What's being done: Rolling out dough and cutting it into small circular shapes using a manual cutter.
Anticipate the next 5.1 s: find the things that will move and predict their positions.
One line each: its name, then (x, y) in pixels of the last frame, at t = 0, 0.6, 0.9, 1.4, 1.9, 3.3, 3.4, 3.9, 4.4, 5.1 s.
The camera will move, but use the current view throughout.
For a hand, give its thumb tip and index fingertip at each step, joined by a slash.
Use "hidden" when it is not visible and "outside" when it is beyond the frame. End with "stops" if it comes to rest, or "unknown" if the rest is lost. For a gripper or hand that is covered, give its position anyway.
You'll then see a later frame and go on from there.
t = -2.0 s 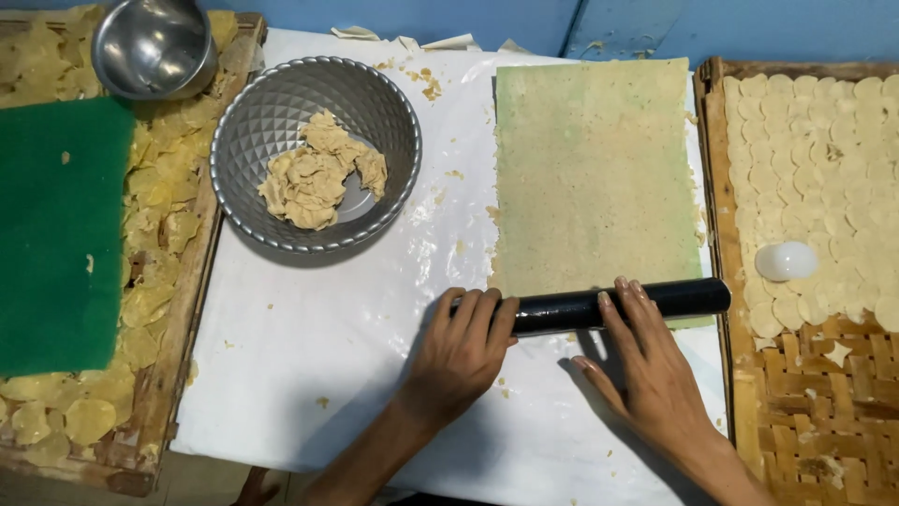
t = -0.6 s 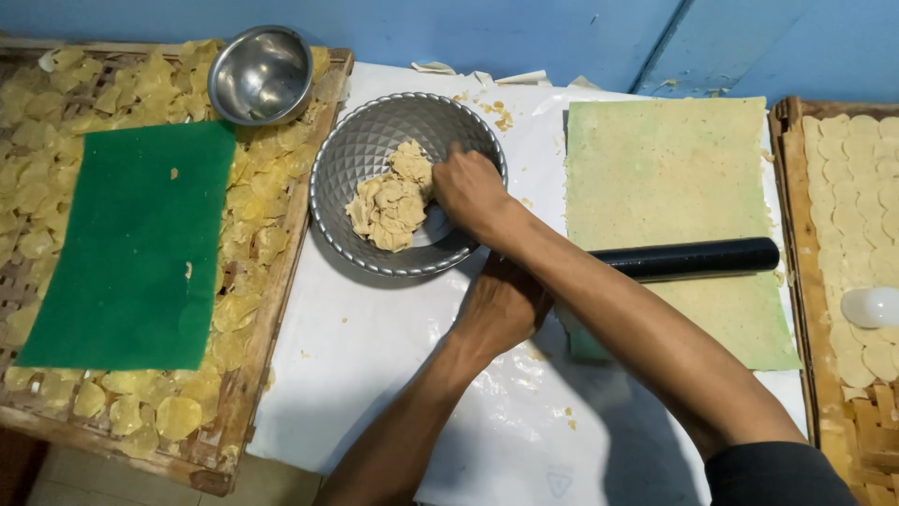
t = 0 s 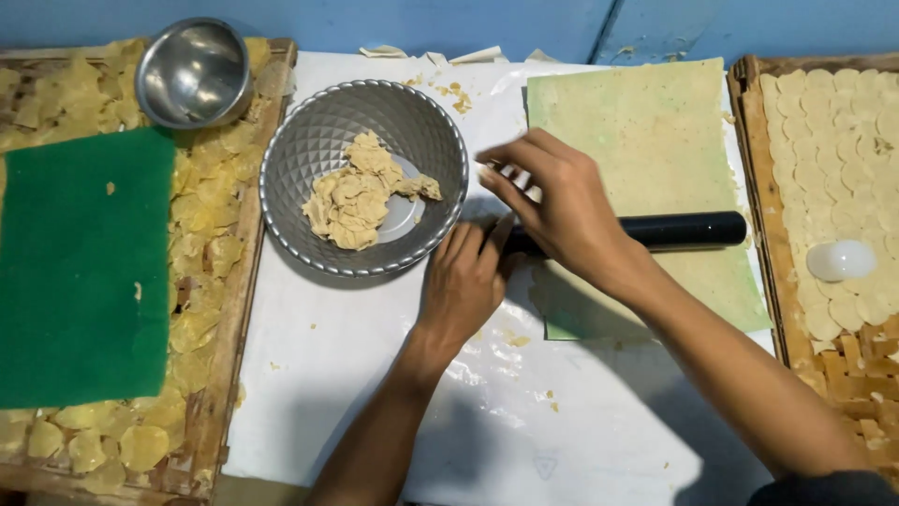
black rolling pin: (607, 235) (596, 231) (598, 233) (612, 270) (611, 284) (622, 386) (625, 390) (642, 401) (642, 391) (609, 301)
left hand: (488, 270)/(493, 246) (517, 252)/(506, 219) (524, 261)/(507, 233) (537, 296)/(540, 257) (538, 308)/(537, 264) (552, 403)/(542, 370) (556, 403)/(547, 379) (543, 415)/(549, 412) (561, 407)/(556, 381) (540, 322)/(536, 283)
right hand: (482, 176)/(484, 162) (559, 317)/(552, 315) (577, 339)/(542, 298) (602, 314)/(590, 292) (596, 256)/(604, 210) (642, 427)/(644, 383) (642, 416)/(646, 372) (575, 375)/(570, 372) (563, 313)/(566, 302) (603, 268)/(603, 238)

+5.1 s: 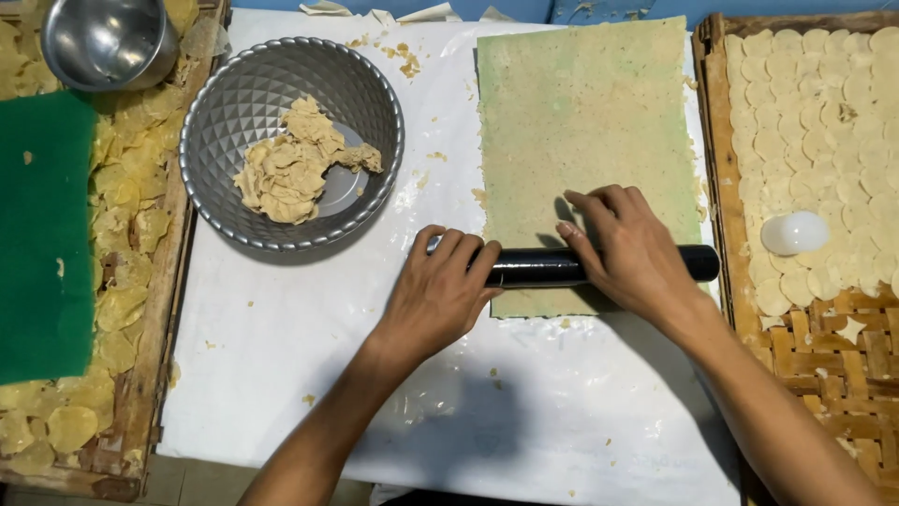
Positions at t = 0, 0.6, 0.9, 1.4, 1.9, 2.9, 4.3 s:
black rolling pin: (573, 267) (575, 335) (564, 342) (407, 197) (411, 208) stops
green mat with rolled dough: (590, 169) (590, 169) (590, 169) (590, 169) (592, 166) (597, 157) (598, 147)
left hand: (499, 288)/(495, 248) (523, 396)/(501, 337) (498, 371)/(470, 333) (404, 288)/(370, 259) (483, 305)/(477, 290) (475, 232)/(480, 236) (466, 178)/(471, 174)
right hand: (566, 231)/(567, 201) (566, 389)/(583, 323) (686, 415)/(664, 354) (603, 321)/(593, 283) (557, 344)/(546, 320) (596, 293)/(609, 310) (584, 313)/(581, 307)

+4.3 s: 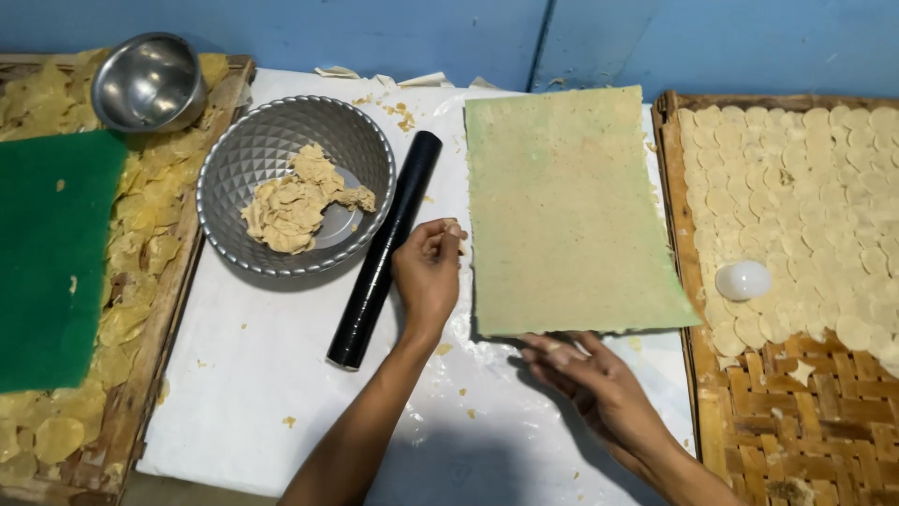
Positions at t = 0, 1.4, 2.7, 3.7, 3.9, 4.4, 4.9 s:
green mat with rolled dough: (570, 211) (562, 211) (551, 205) (554, 207) (553, 207) (553, 210) (537, 226)
small wad of dough scraps: hidden (666, 348) (627, 277) (637, 231) (644, 217) (659, 173) (672, 178)
left hand: (454, 230)/(459, 227) (517, 322)/(517, 341) (576, 339)/(538, 359) (576, 337)/(543, 353) (576, 336)/(541, 354) (573, 341)/(555, 350) (614, 385)/(567, 349)
right hand: (555, 353)/(553, 349) (681, 354)/(666, 347) (631, 272)/(623, 269) (640, 225)/(636, 226) (658, 212)/(644, 215) (665, 172)/(663, 166) (685, 173)/(665, 189)

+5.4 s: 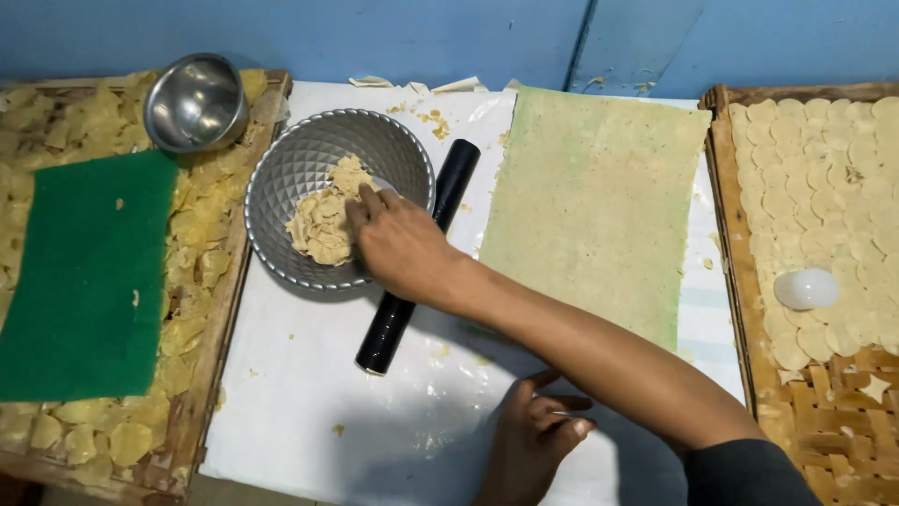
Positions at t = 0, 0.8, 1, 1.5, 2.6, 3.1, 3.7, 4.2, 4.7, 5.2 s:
green mat with rolled dough: (590, 225) (590, 225) (590, 225) (590, 225) (590, 225) (590, 225) (590, 225) (600, 242) (614, 259) (619, 315)
small white round cutter: (805, 288) (805, 288) (805, 288) (805, 288) (805, 288) (805, 288) (805, 288) (789, 244) (548, 125) (554, 169)
small wad of dough scraps: (590, 199) (381, 247) stops
left hand: (588, 424)/(563, 376) (511, 342)/(454, 303) (521, 385)/(499, 363) (508, 361)/(508, 353) (521, 377)/(510, 359) (501, 360)/(485, 337) (488, 342)/(469, 339) (501, 332)/(462, 300) (462, 254)/(461, 262) (494, 217)/(485, 189)
right hand: (345, 231)/(351, 205) (527, 145)/(522, 135) (499, 116)/(496, 114) (517, 139)/(521, 139) (446, 260)/(457, 262) (394, 233)/(385, 231) (601, 224)/(606, 200) (765, 237)/(827, 206) (537, 133)/(546, 105) (547, 184)/(560, 143)

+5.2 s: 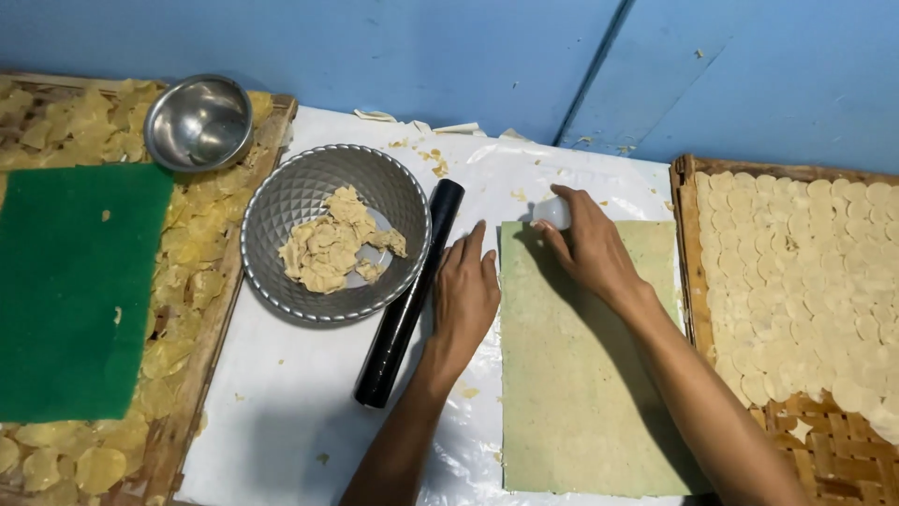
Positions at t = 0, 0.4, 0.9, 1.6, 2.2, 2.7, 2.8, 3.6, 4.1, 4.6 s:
small white round cutter: (549, 214) (528, 240) (519, 240) (514, 237) (552, 241) (544, 234) (544, 233) (581, 242) (578, 234) (594, 236)
left hand: (491, 253)/(484, 226) (490, 246)/(506, 226) stops
right hand: (540, 226)/(553, 189) (516, 258)/(529, 223) (514, 252)/(532, 232) (510, 247)/(526, 225) (545, 254)/(559, 225) (534, 240)/(553, 227) (535, 238)/(556, 224) (568, 254)/(590, 227) (569, 237)/(589, 230) (577, 248)/(598, 226)

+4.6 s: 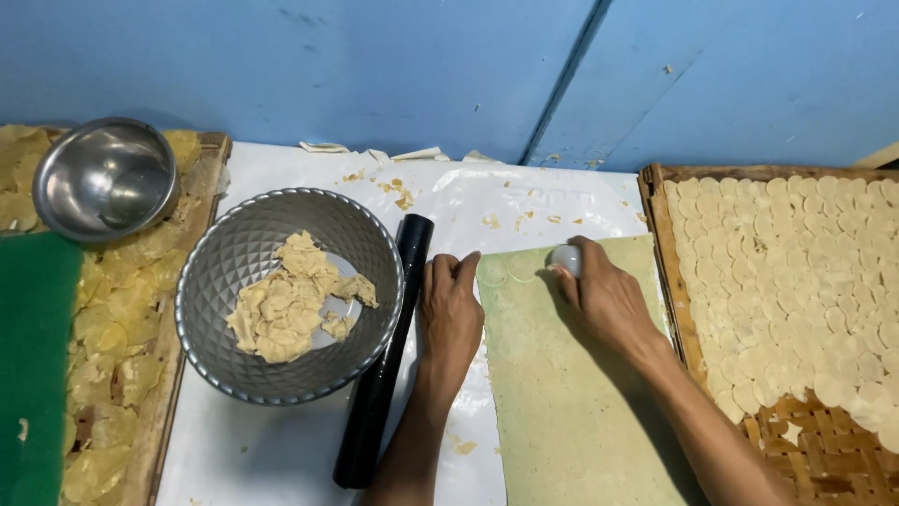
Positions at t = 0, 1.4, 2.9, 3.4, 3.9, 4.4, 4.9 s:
small white round cutter: (565, 260) (586, 256) (645, 264) (634, 253) (636, 254) (499, 305) (494, 299)
left hand: (460, 283)/(476, 260) (458, 283)/(475, 262) (461, 285)/(478, 262) (461, 282)/(478, 263) (463, 286)/(479, 265) (464, 287)/(476, 262) (482, 298)/(477, 257)
right hand: (550, 275)/(566, 248) (576, 269)/(588, 245) (631, 270)/(657, 252) (622, 254)/(654, 249) (623, 260)/(655, 257) (495, 318)/(505, 289) (494, 316)/(507, 285)

